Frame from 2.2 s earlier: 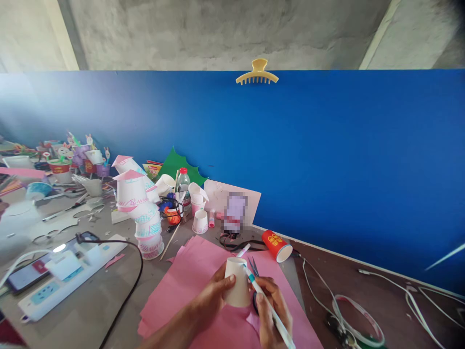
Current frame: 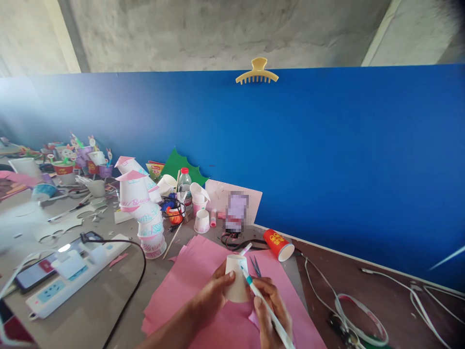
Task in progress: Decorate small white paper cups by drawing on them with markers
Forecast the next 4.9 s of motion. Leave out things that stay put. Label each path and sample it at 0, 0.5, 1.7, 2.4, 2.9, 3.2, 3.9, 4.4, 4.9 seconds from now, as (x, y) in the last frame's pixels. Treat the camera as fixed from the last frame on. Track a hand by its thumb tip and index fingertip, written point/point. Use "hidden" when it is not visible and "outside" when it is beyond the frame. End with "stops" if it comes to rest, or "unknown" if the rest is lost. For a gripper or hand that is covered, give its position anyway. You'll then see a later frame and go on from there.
white marker with teal tip: (269, 310) (269, 311) (274, 309) (274, 307) (278, 306) (276, 304) (273, 302) stops
left hand: (237, 272)/(244, 256) (238, 273)/(245, 256) (237, 273)/(245, 257) (236, 274)/(246, 263) (235, 271)/(245, 263) (235, 263)/(246, 260) (244, 281)/(252, 264) (243, 281)/(250, 261) (243, 282)/(249, 260)
right hand: (259, 295)/(252, 285) (259, 294)/(252, 284) (260, 293)/(254, 283) (261, 289)/(256, 281) (266, 288)/(260, 280) (265, 288)/(259, 279) (263, 286)/(258, 277) (258, 288)/(254, 278) (260, 288)/(255, 280)

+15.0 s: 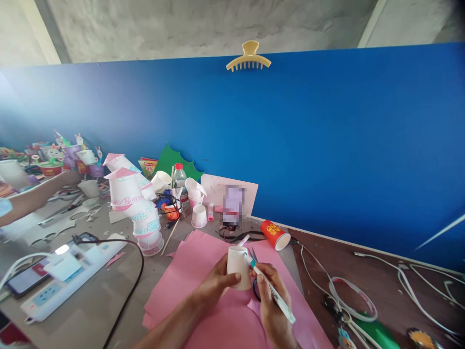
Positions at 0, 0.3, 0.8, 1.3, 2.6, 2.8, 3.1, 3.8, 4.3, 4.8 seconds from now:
left hand: (243, 278)/(247, 256) (242, 277)/(248, 255) (240, 275)/(248, 256) (240, 272)/(246, 253) (241, 274)/(247, 252) (240, 275)/(247, 252) (240, 275)/(248, 255) (236, 264)/(249, 256) (235, 259)/(248, 251) (237, 264)/(247, 253)

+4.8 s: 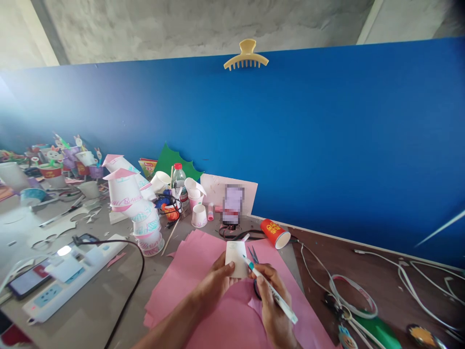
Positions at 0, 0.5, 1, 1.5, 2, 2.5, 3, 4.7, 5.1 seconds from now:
small white paper cup: (236, 260) (237, 257) (237, 260) (237, 255) (236, 255) (236, 255) (236, 255) (230, 248) (232, 251)
white marker with teal tip: (271, 291) (267, 305) (252, 314) (264, 302) (263, 301) (262, 298) (264, 303) (273, 286) (270, 290)
left hand: (237, 263)/(247, 252) (233, 261)/(244, 253) (230, 257)/(248, 261) (232, 257)/(243, 249) (233, 258)/(243, 249) (233, 259)/(242, 247) (234, 258)/(243, 251) (224, 250)/(233, 248) (227, 252)/(235, 249)
right hand: (260, 273)/(254, 269) (256, 288)/(249, 279) (245, 309)/(238, 295) (252, 287)/(247, 277) (252, 286)/(246, 277) (251, 284)/(245, 277) (252, 285)/(246, 283) (262, 270)/(255, 274) unknown

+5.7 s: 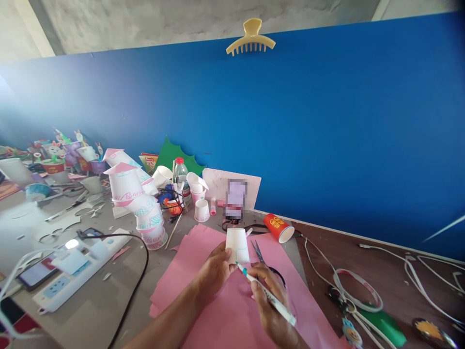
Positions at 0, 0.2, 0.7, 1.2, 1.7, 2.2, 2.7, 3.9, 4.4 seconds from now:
small white paper cup: (237, 246) (237, 247) (237, 246) (242, 249) (252, 261) (240, 265) stops
white marker with teal tip: (267, 294) (269, 292) (273, 291) (277, 271) (273, 269) (256, 271) (265, 271) (276, 266) (277, 264)
left hand: (232, 249)/(240, 245) (232, 250)/(240, 245) (233, 249)/(241, 244) (238, 256)/(242, 241) (239, 259)/(242, 246) (227, 248)/(226, 243) (223, 245)/(223, 243) (219, 243)/(222, 250) (219, 252)/(228, 250)
right hand: (254, 279)/(248, 276) (257, 277)/(251, 273) (261, 274)/(254, 270) (266, 263)/(267, 248) (257, 264)/(265, 246) (247, 270)/(249, 252) (260, 271)/(255, 252) (268, 259)/(270, 248) (270, 259)/(272, 245)

